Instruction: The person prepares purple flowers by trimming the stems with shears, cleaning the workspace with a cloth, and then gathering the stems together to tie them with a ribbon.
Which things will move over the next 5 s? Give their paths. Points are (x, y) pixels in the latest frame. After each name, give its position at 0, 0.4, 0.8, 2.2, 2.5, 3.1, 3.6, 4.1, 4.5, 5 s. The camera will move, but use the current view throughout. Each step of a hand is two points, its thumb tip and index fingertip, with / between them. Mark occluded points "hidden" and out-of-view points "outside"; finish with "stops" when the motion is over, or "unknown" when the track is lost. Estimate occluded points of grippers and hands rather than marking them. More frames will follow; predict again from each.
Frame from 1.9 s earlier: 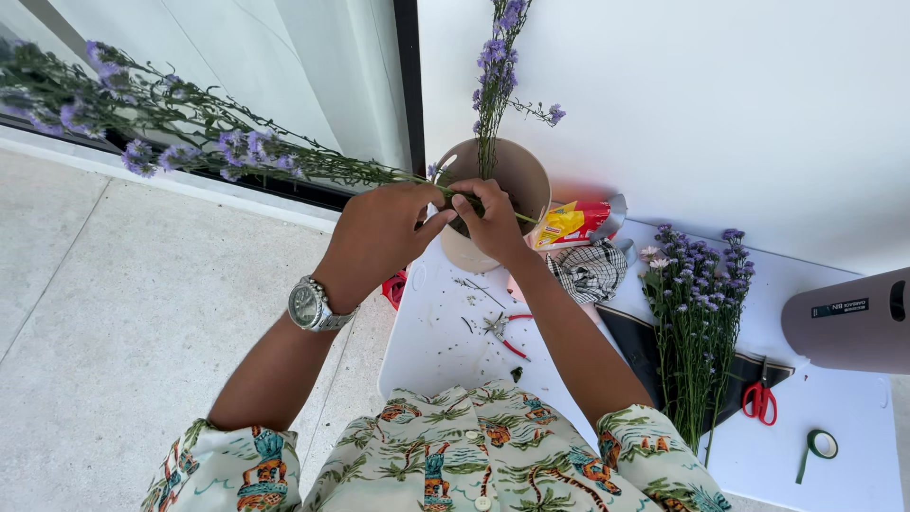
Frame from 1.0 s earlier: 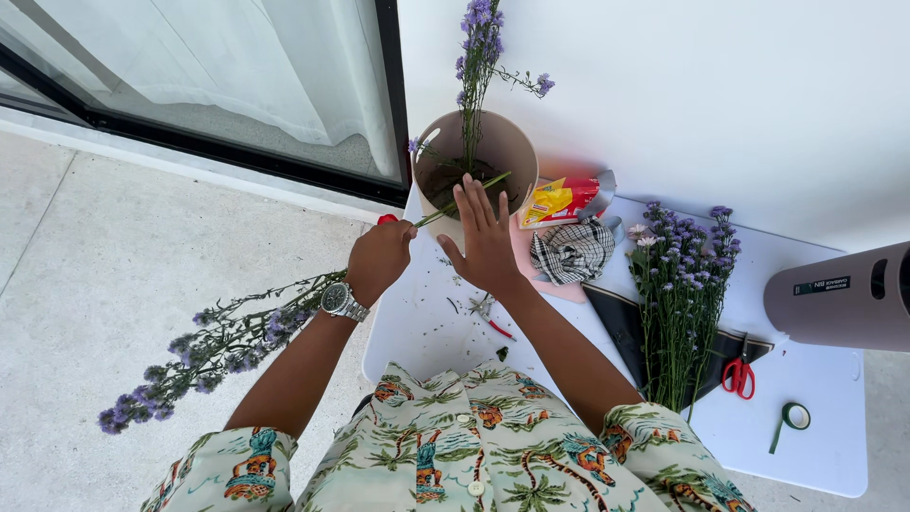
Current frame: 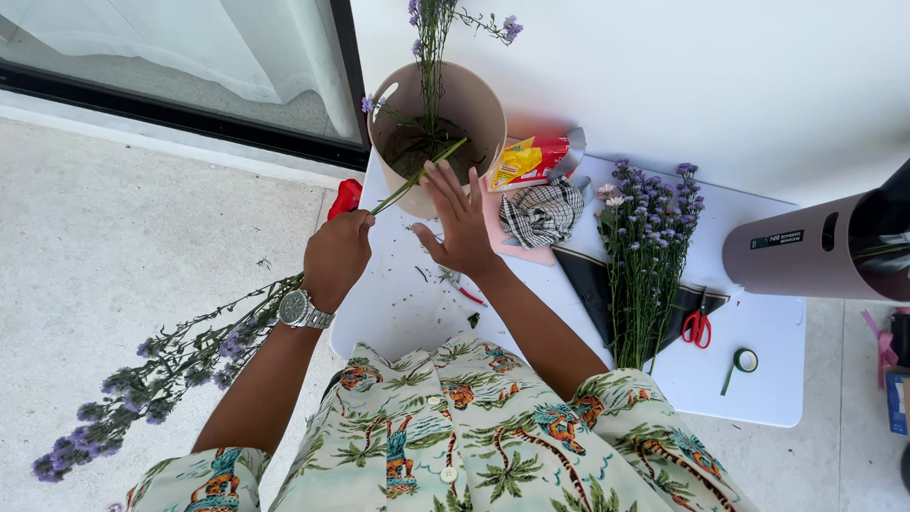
purple flower stems: (249, 320) (262, 337) (280, 334) (292, 299) (264, 315) (244, 341) (231, 352) (244, 360) (251, 358) (270, 354)
checkered cloth: (542, 213) (538, 208) (598, 198) (494, 293) (496, 304) (517, 203) stops
red-handled pruning shears: (459, 284) (459, 284) (459, 284) (459, 284) (459, 284) (459, 284) (466, 284) (489, 288) (513, 300) (533, 297)
left hand: (368, 220)/(367, 221) (367, 259)/(366, 252) (391, 278)/(393, 269) (416, 292)/(430, 283) (403, 300)/(417, 296) (366, 306)/(374, 302) (360, 304)/(369, 298) (371, 315)/(378, 309) (373, 314)/(381, 308) (372, 322)/(383, 312)
right hand: (410, 227)/(418, 178) (536, 226)/(556, 212) (627, 217)/(622, 213) (527, 297)/(511, 264) (531, 293)/(512, 263) (525, 234)/(508, 206) (476, 302)/(476, 265) (496, 316)/(504, 274) (522, 327)/(516, 294) (526, 317)/(525, 306)

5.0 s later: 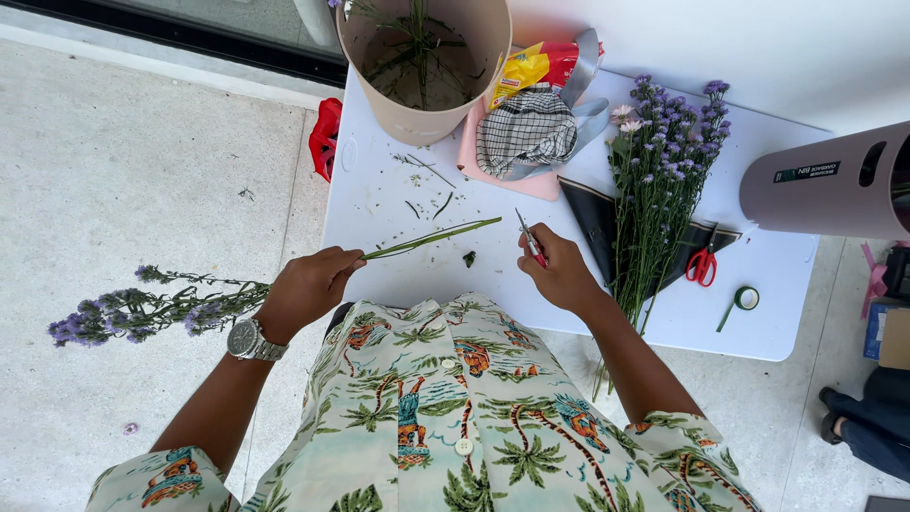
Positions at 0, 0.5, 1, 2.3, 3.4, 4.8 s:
purple flower stems: (245, 299) (246, 302) (246, 301) (248, 298) (243, 298) (264, 237)
red-handled pruning shears: (532, 243) (534, 241) (535, 240) (534, 240) (517, 250) (482, 211)
left hand: (355, 264)/(368, 252) (355, 265)/(366, 252) (356, 265)/(368, 252) (358, 265)/(369, 252) (348, 270)/(361, 258) (420, 229)/(425, 217)
right hand: (524, 258)/(522, 245) (525, 251)/(530, 236) (524, 250)/(530, 233) (523, 249)/(528, 237) (508, 253)/(511, 247) (446, 239)/(457, 205)

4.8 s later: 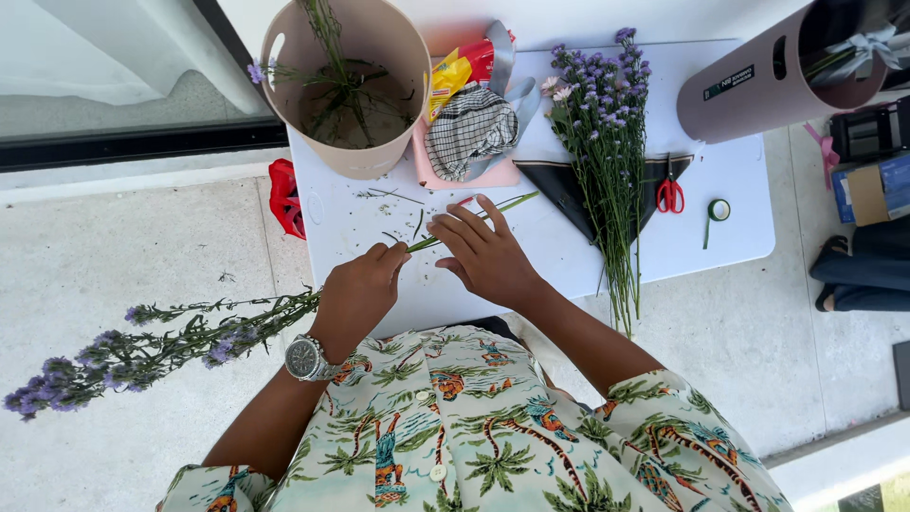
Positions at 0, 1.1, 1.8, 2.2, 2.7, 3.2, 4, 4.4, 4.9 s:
purple flower stems: (263, 321) (617, 131) (609, 145) (606, 156) hidden hidden hidden hidden hidden
purple flower stems: (330, 50) (330, 50) (330, 50) (330, 50) (330, 50) (330, 50) outside outside outside
left hand: (404, 261)/(404, 248) (685, 179)/(654, 207) (626, 180)/(601, 166) (566, 220)/(564, 211) (448, 300)/(446, 294) (347, 197)/(349, 181) (287, 62)/(283, 59) (260, 39)/(258, 27) (313, 30)/(300, 2)
right hand: (431, 262)/(430, 227) (645, 271)/(640, 266) (621, 275)/(624, 262) (623, 271)/(626, 255) (529, 283)/(521, 281) (449, 148)/(436, 135) (307, 50)/(338, 62) (319, 28)/(328, 34) (331, 42)/(321, 38)

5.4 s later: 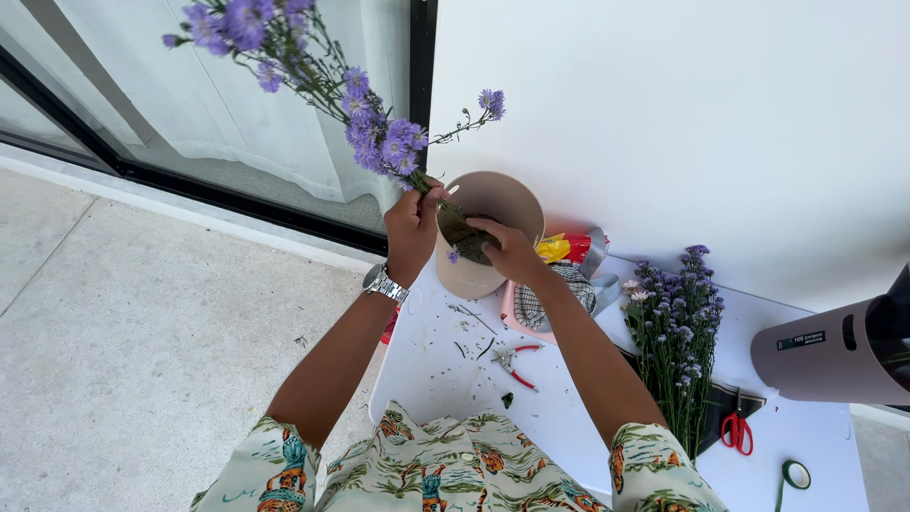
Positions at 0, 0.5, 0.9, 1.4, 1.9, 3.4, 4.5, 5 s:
purple flower stems: (373, 128) (248, 177) (262, 212) (313, 269) (306, 303) (327, 368) (383, 328) (361, 334)
checkered cloth: (557, 296) (557, 296) (557, 296) (557, 296) (557, 296) (553, 294) (527, 364) (519, 359)
left hand: (430, 191)/(440, 195) (391, 207)/(401, 201) (454, 265)/(436, 265) (460, 233)/(445, 246) (442, 241)/(431, 254) (445, 319)/(441, 310) (495, 336)/(497, 331) (491, 351)/(499, 342)
right hand: (487, 242)/(469, 215) (467, 228)/(460, 215) (474, 219)/(468, 213) (471, 235)/(461, 226) (471, 251)/(471, 216) (550, 322)/(565, 284) (534, 360)/(536, 311) (513, 358)/(514, 314)

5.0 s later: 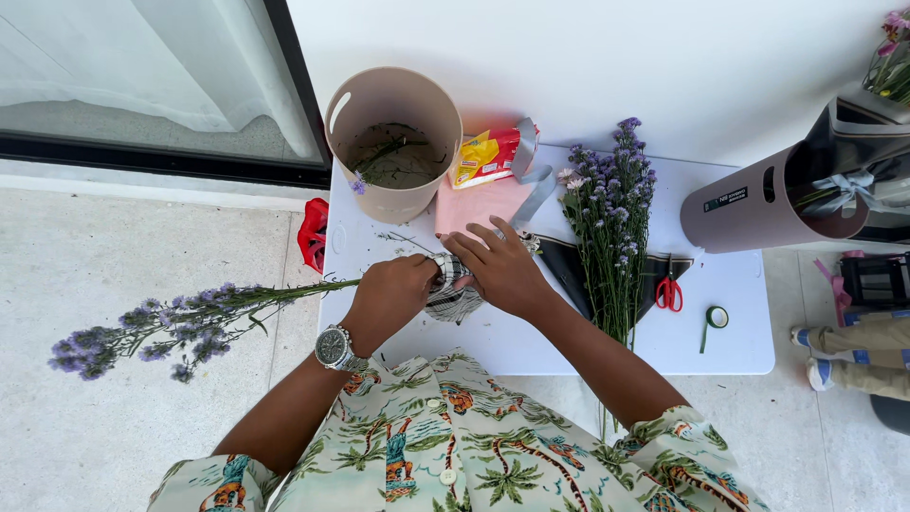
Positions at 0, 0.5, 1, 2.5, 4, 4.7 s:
purple flower stems: (270, 299) (257, 303) (225, 317) (236, 347) (261, 365) (259, 371)
checkered cloth: (455, 287) (461, 267) (535, 219) (488, 253) (494, 189) (494, 189)
red-handled pruning shears: (457, 285) (457, 285) (457, 285) (457, 285) (483, 291) (482, 295)
left hand: (426, 282)/(432, 270) (414, 276)/(425, 261) (378, 263)/(382, 247) (370, 306)/(373, 299) (364, 322)/(369, 312) (362, 324)/(365, 314)
right hand: (450, 285)/(442, 238) (479, 266)/(483, 247) (580, 202)/(587, 197) (523, 252)/(491, 235) (485, 304)/(479, 293) (480, 308)/(477, 294)

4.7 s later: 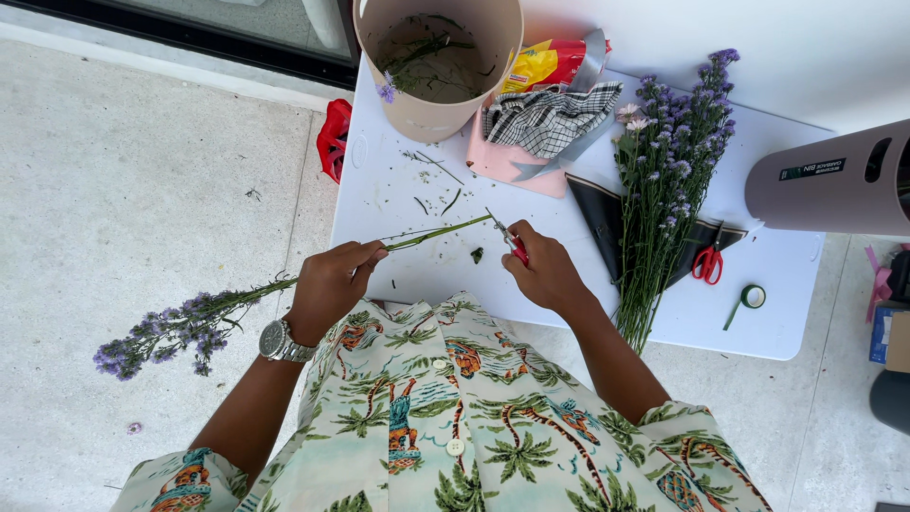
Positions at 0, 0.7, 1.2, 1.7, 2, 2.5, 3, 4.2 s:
purple flower stems: (267, 290) (270, 289) (269, 291) (269, 295) (268, 297) (272, 302) (270, 305) (306, 231)
red-handled pruning shears: (513, 243) (512, 243) (511, 243) (511, 243) (510, 242) (509, 240) (504, 243) (500, 208)
left hand: (379, 256)/(384, 246) (381, 256)/(387, 247) (381, 257)/(386, 247) (380, 258)/(385, 248) (380, 258)/(385, 248) (380, 261)/(386, 251) (380, 264)/(385, 253) (467, 245)/(477, 233)

